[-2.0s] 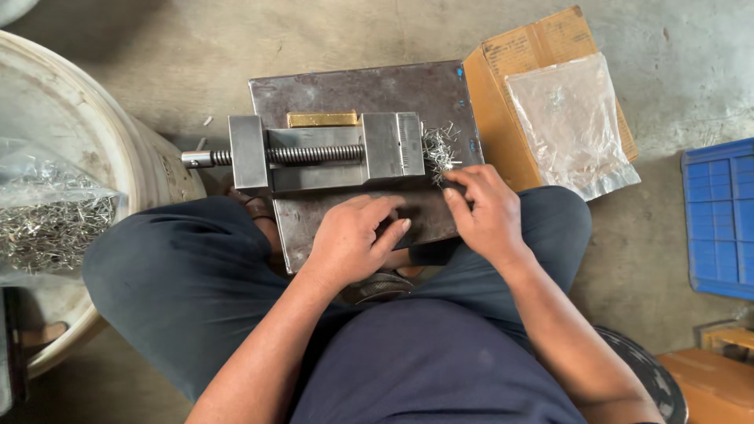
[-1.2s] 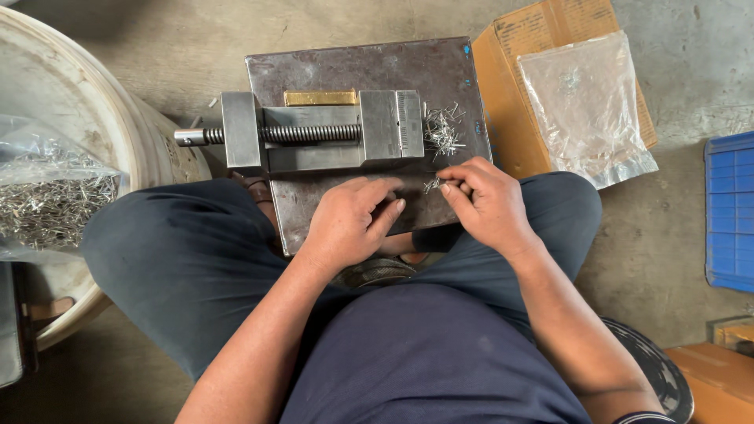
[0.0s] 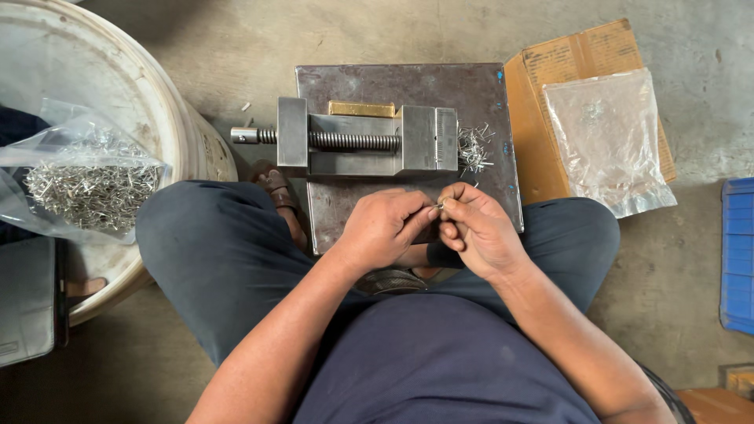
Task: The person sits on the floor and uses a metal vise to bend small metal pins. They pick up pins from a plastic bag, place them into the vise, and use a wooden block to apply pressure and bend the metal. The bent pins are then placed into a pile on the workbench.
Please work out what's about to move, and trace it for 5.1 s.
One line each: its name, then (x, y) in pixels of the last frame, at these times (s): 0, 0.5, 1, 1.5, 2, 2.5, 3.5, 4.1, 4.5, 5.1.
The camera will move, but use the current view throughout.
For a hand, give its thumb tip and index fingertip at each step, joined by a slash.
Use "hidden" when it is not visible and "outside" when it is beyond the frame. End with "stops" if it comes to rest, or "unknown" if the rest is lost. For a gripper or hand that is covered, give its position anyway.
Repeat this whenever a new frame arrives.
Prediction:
small metal pin: (438, 206) (438, 214) (441, 166) hidden hidden hidden hidden hidden hidden hidden
small metal pin: hidden hidden (429, 206) (429, 209) (448, 177) (441, 164) hidden hidden hidden hidden
small metal pin: hidden hidden hidden hidden hidden hidden (454, 203) (458, 204) (438, 209) (447, 172)
left hand: (434, 212)/(426, 212) (434, 226)/(422, 229) (427, 211)/(419, 221) (428, 212)/(417, 229) (424, 208)/(422, 216) (429, 217)/(421, 213) (425, 207)/(423, 204) (436, 221)/(437, 188) (432, 213)/(428, 218) (429, 217)/(431, 189)
right hand: (452, 201)/(448, 202) (448, 213)/(449, 208) (446, 168)/(447, 160) (436, 217)/(434, 205) (461, 180)/(462, 173) (450, 164)/(453, 158) (457, 208)/(460, 197) (473, 197)/(467, 201) (452, 203)/(447, 206) (456, 172)/(459, 166)

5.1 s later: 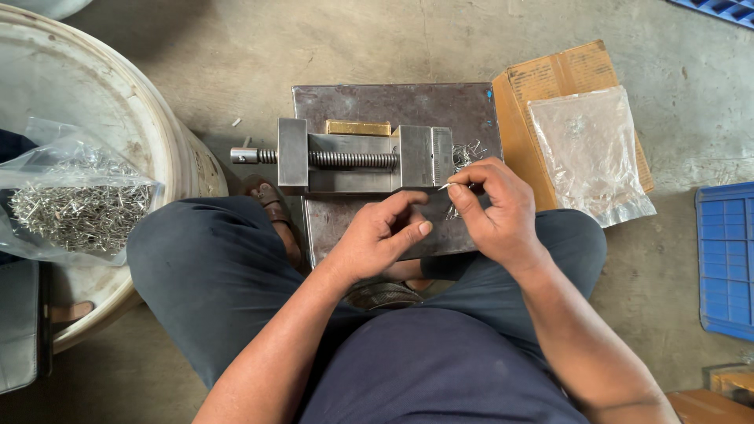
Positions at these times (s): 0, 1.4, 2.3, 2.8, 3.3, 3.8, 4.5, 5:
small metal pin: hidden (458, 214) (440, 221) (451, 178) (438, 155) (437, 155) (438, 156) (445, 169)
left hand: (427, 230)/(427, 202) (430, 228)/(432, 208) (433, 226)/(429, 225) (429, 230)/(430, 203) stops
right hand: (453, 187)/(456, 181) (467, 219)/(466, 210) (452, 217)/(448, 220) (461, 177)/(466, 173) (443, 155)/(447, 151) (443, 156)/(447, 152) (443, 157)/(446, 152) (454, 169)/(458, 164)

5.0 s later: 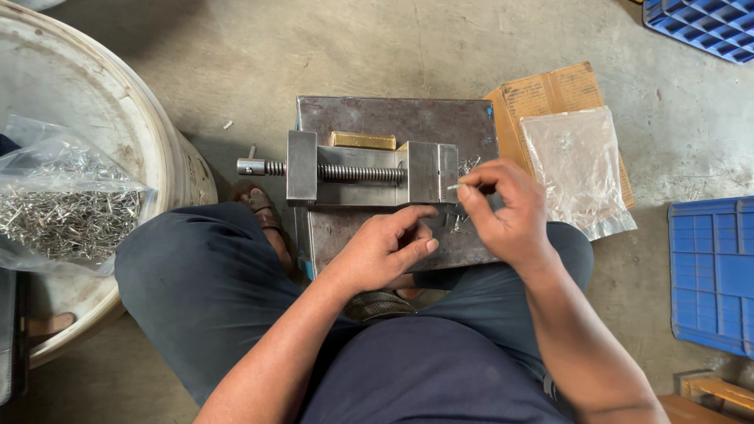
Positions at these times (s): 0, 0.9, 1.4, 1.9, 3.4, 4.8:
small metal pin: hidden hidden (452, 226) (445, 220) (443, 200) hidden
left hand: (433, 247)/(437, 214) (432, 245)/(434, 217) (433, 242)/(425, 239) (433, 246)/(434, 226) (433, 251)/(435, 212) (430, 252)/(435, 210)
right hand: (463, 186)/(467, 182) (474, 202)/(475, 193) (455, 234)/(456, 224) (448, 229)/(451, 226) (451, 200)/(455, 195) (435, 205)/(449, 185)

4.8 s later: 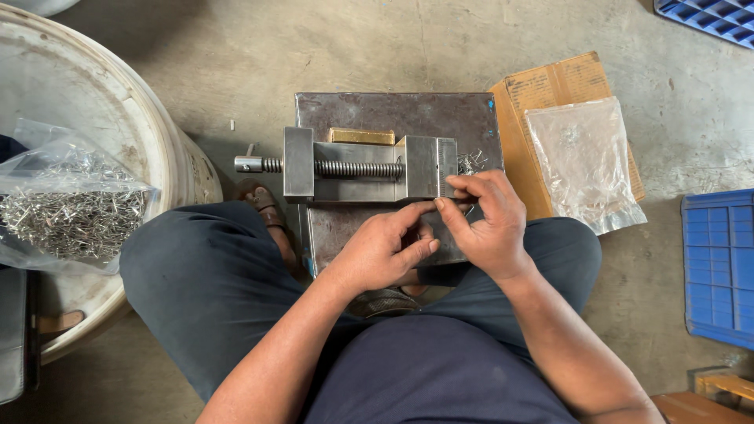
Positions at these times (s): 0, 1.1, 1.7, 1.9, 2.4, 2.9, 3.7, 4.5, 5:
brass-coloured rectangular block: (362, 137) (362, 137) (362, 137) (362, 137) (362, 137) (362, 137) hidden (508, 121) hidden
steel vise with screw handle: (365, 170) (369, 169) (368, 167) (369, 167) (364, 171) (351, 173) (368, 191) (385, 179) (371, 175)
left hand: (435, 246)/(439, 204) (232, 144)/(262, 161) (251, 145)/(260, 143) (252, 151)/(261, 148) (256, 117)/(247, 139) (252, 137)/(248, 155) (284, 141)/(272, 158) (451, 224)/(418, 123) (437, 222)/(421, 143)
right hand: (439, 199)/(452, 179) (432, 209)/(457, 118) (434, 209)/(459, 126) (438, 210)/(463, 125) (436, 215)/(462, 121) (428, 216)/(435, 134) (340, 173)/(334, 157) (547, 67)/(526, 94) (517, 63)/(502, 109)

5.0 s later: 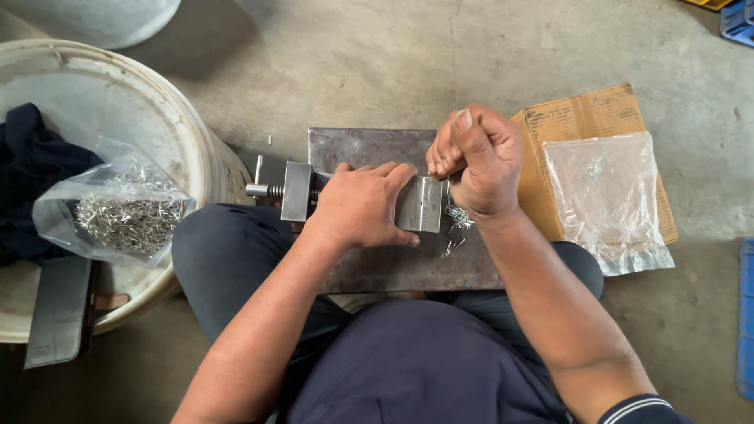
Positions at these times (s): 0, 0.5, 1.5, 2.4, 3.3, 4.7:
left hand: (413, 247)/(406, 173) (409, 242)/(402, 179) (409, 242)/(402, 181) (409, 245)/(405, 176) (410, 244)/(402, 181) (424, 242)/(398, 150)
right hand: (469, 117)/(464, 153) (479, 127)/(469, 160) (461, 150)/(454, 182) (439, 204)/(442, 229) (472, 203)/(467, 232) (445, 76)/(448, 101)

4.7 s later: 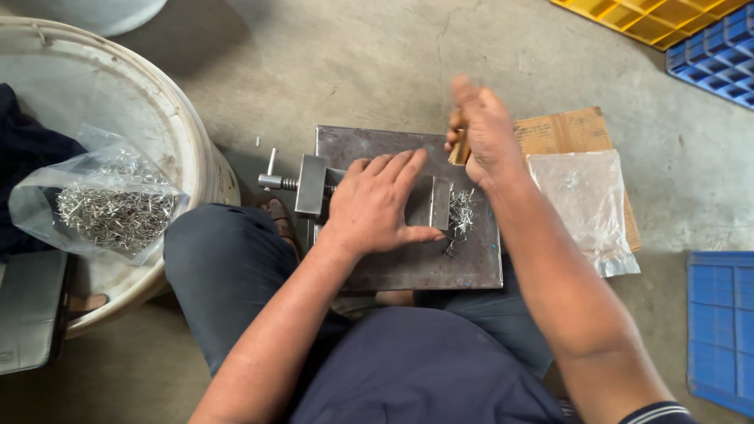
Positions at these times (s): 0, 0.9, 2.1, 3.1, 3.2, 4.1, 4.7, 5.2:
brass-coloured rectangular block: (461, 144) (385, 157) stops
small bunch of metal pins: (432, 203) (432, 203) (432, 203) (432, 203) (432, 203) (427, 228) (419, 244) (419, 248)
left hand: (441, 237)/(419, 146) (282, 139)/(279, 163) (281, 141)/(275, 122) (286, 178)/(265, 142) (278, 191)/(257, 160) (382, 197)/(436, 228) (390, 198)/(435, 228) (392, 203)/(434, 224)
right hand: (463, 80)/(462, 104) (417, 185)/(418, 135) (440, 237)/(458, 164) (436, 236)/(454, 165) (436, 237)/(455, 162) (427, 259)/(439, 187) (464, 267)/(468, 229) (427, 272)/(429, 226)

